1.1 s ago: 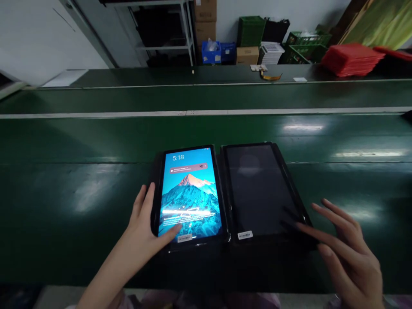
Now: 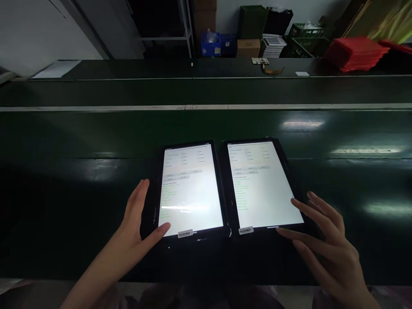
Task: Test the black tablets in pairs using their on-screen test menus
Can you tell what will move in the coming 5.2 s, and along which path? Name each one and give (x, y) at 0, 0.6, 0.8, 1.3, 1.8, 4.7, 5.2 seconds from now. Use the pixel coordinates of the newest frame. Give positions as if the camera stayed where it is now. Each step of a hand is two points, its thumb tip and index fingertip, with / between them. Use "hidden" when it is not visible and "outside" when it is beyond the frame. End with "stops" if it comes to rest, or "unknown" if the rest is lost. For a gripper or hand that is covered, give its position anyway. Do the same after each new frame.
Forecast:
left hand: (164, 212)/(142, 177) (164, 201)/(140, 174) (163, 212)/(140, 180) (161, 219)/(142, 182) (157, 219)/(139, 182) unknown
right hand: (292, 233)/(272, 228) (292, 227)/(281, 216) (283, 231)/(264, 224) (261, 233)/(245, 223) (277, 227)/(257, 222) (278, 172)/(266, 170) (243, 176)/(231, 171)

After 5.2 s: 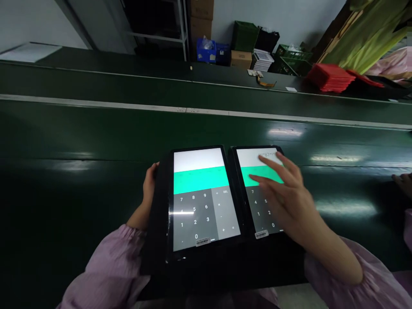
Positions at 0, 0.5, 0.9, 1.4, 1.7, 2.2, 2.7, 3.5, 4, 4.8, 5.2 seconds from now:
left hand: (156, 166)/(163, 164) (159, 173)/(160, 159) (176, 186)/(164, 160) (171, 186)/(163, 160) (167, 184)/(161, 160) (166, 182)/(159, 160) (174, 160)/(165, 142) (172, 160)/(162, 140) (173, 166)/(165, 141) (173, 157)/(165, 142) (173, 156)/(163, 140)
right hand: (260, 183)/(245, 178) (218, 178)/(212, 178) (208, 190)/(200, 187) (221, 177)/(213, 176) (220, 177)/(212, 177) (259, 163)/(249, 161) (296, 189)/(279, 178) (269, 204)/(253, 196) (275, 194)/(261, 190) (260, 165)/(251, 158) (266, 176)/(255, 168)

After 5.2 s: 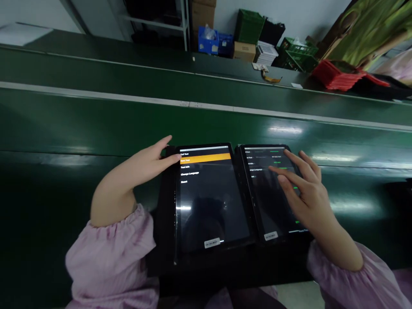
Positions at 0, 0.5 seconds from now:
left hand: (181, 153)/(169, 135) (184, 162)/(167, 137)

